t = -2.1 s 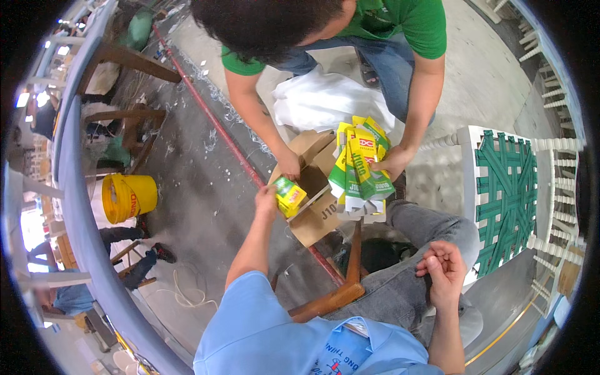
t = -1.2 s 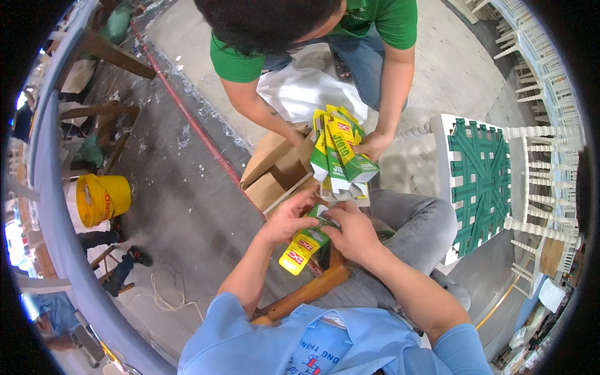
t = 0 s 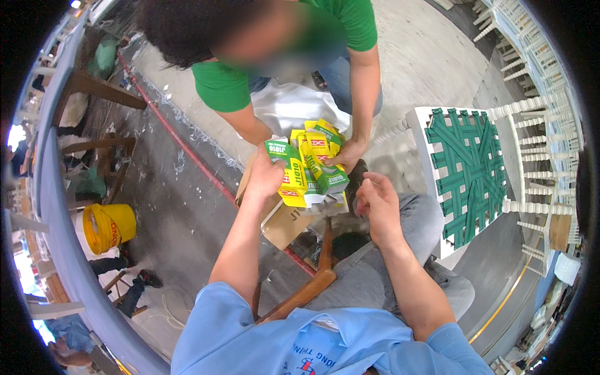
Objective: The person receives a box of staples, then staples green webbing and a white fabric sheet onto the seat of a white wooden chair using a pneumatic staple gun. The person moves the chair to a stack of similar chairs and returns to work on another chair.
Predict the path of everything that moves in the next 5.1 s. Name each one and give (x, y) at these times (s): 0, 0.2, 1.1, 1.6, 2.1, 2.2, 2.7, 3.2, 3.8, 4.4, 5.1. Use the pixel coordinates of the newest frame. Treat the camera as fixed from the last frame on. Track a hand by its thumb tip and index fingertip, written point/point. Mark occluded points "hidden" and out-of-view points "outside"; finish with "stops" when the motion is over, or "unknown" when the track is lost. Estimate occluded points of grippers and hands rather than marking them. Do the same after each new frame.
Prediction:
brown J1010 cardboard carton: (286, 202) (286, 202) (286, 202) (284, 202) (298, 197) (279, 193) (284, 191) (289, 189) (295, 181) stops
left hand: (279, 159)/(274, 139) (292, 157)/(284, 138) (290, 159)/(265, 144) (290, 203)/(278, 188) (310, 205)/(303, 197) (288, 198)/(289, 191) (301, 198)/(296, 190) (313, 200)/(303, 190) (284, 200)/(281, 193) (279, 220)/(277, 213) (270, 188)/(271, 193)
right hand: (366, 180)/(365, 176) (369, 179)/(366, 175) (373, 177)/(370, 174) (384, 176)/(377, 174) (384, 179)/(378, 178) (382, 178)/(374, 178) (382, 177)/(374, 176) (374, 179)/(366, 180) (368, 179)/(362, 182) (368, 178)/(360, 180) (366, 176)/(358, 179)

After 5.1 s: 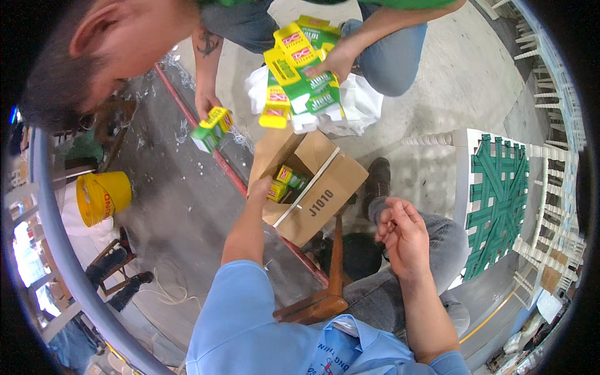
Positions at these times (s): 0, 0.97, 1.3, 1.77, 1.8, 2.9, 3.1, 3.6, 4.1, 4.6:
full yellow-green staple box: (277, 190) (441, 339) outside outside outside hidden hidden hidden hidden hidden
bundle of white fabric sheets: (323, 103) (323, 103) (323, 103) (323, 103) (323, 103) (323, 103) (323, 103) (331, 87) (313, 73) (281, 162)
left hand: (278, 178)/(279, 183) (451, 305)/(451, 285) (433, 317)/(432, 308) (449, 249)/(432, 236) (450, 246)/(432, 233) (333, 144)/(331, 110) (325, 132)/(328, 97) (318, 100)/(321, 96) (246, 61)/(258, 46) (236, 186)/(244, 152)
right hand: (400, 202)/(388, 201) (411, 334)/(448, 313) outside/(406, 374) outside outside (476, 260)/(487, 256) (478, 266)/(487, 261) (478, 271)/(486, 268) (477, 262)/(486, 257) (479, 258)/(487, 254)

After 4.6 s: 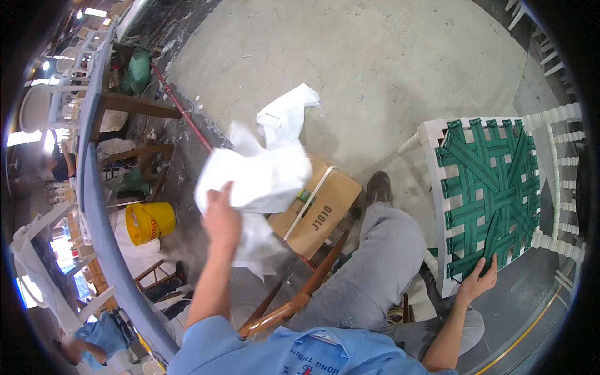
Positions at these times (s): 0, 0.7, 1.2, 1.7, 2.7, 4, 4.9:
bundle of white fabric sheets: (251, 187) (298, 202) (298, 202) (293, 209) stops
white fabric sheet: (286, 114) (286, 114) (286, 114) (286, 114) (284, 141) hidden hidden
white wooden chair with green webbed seat: (487, 195) (492, 192) (496, 191) (493, 186) (498, 193) (500, 200) (510, 214)
green webbing strap: hidden hidden hidden hidden hidden (460, 242) (435, 245)
left hand: (227, 208)/(230, 183) (327, 204)/(325, 204) (333, 200)/(338, 204) (335, 204)/(337, 210) (252, 187)/(258, 171) (381, 175)/(383, 161) (457, 266)/(449, 269)
right hand: (484, 259)/(496, 253) (492, 260)/(502, 256) (493, 258)/(504, 254) (492, 256)/(504, 252) (491, 260)/(503, 256) (472, 260)/(476, 265) (439, 287)/(430, 286)

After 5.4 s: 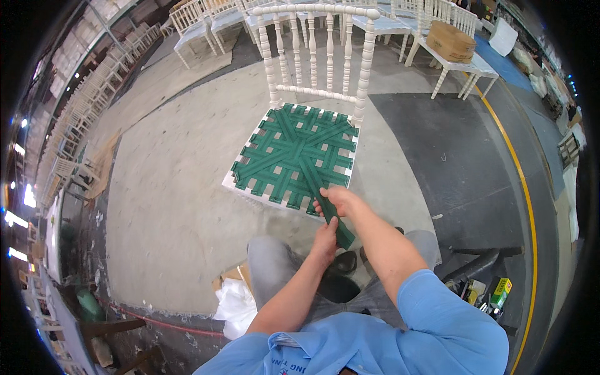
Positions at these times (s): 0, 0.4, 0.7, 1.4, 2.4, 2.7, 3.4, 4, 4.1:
green webbing strap: (332, 214) (324, 208) (337, 229) (334, 229) (324, 228) (330, 225) (339, 224) stops
yellow pneumatic staple gun: (473, 293) (473, 293) (473, 293) (473, 293) (467, 299) (474, 291) (345, 207) (341, 213) (341, 213)
left hand: (331, 216)/(338, 221) (281, 192)/(281, 207) (286, 191)/(285, 207) (302, 201)/(304, 211) (333, 227)/(320, 234) (336, 226)/(322, 237) (344, 228)/(335, 233) stops
right hand: (317, 188)/(313, 200) (321, 209)/(320, 221) (339, 233)/(340, 246) (335, 232)/(336, 236) (466, 295)/(473, 295) (469, 290)/(475, 282) (333, 209)/(340, 206) (328, 214)/(338, 213) (326, 214)/(337, 213)

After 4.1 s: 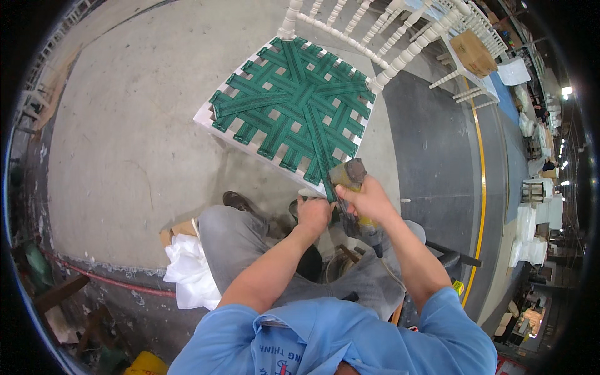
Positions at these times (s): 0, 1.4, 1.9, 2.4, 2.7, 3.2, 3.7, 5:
green webbing strap: (330, 193) (309, 178) (308, 182) (285, 190) (299, 186) (287, 206) (291, 195) (315, 225)
yellow pneumatic staple gun: (353, 192) (353, 188) (428, 218) (439, 304) (429, 294) (435, 288) stops
red-and-white handled scissors: (408, 331) (408, 331) (408, 331) (408, 331) (408, 331) (415, 323) (436, 273) (452, 308)
left hand: (335, 203)/(325, 202) (323, 145)/(330, 152) (328, 156)/(331, 157) (316, 170)/(307, 178) (331, 163)/(328, 175) (318, 190)/(314, 194) (318, 170)/(320, 178) (280, 159)/(269, 175)
right hand: (336, 188)/(344, 188) (335, 185)/(342, 185) (415, 204)/(412, 201) (443, 287)/(434, 287) (425, 293)/(421, 297) (411, 324)/(418, 329) (430, 273)/(445, 258) (449, 301)/(456, 304)

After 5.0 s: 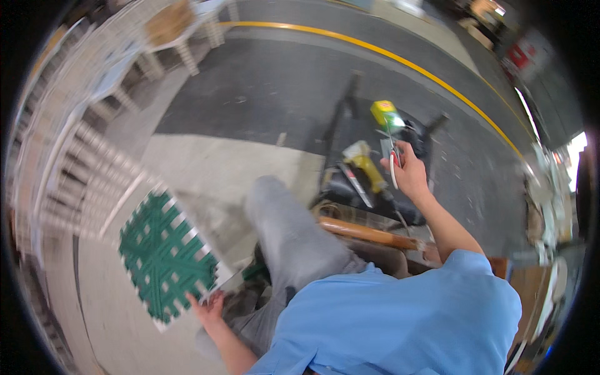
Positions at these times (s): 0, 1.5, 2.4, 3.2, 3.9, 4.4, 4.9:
bundle of white fabric sheets: hidden (276, 360) (268, 374) (283, 355) (274, 363) stops
white fabric sheet: hidden hidden hidden (246, 366) (231, 315) (235, 198) (238, 181)
white fabric sheet: hidden hidden hidden hidden (187, 302) (187, 302) (195, 313)
left hand: (184, 291)/(204, 291) (255, 366)/(254, 367) outside (286, 359)/(285, 359) (241, 356)/(239, 358) (207, 321)/(199, 325) (200, 345)/(198, 345)
right hand: (380, 163)/(394, 148) (269, 174)/(255, 160) outside/(245, 374) (210, 349)/(208, 344) (217, 279)/(214, 276) (259, 187)/(267, 175) (261, 173)/(270, 170)

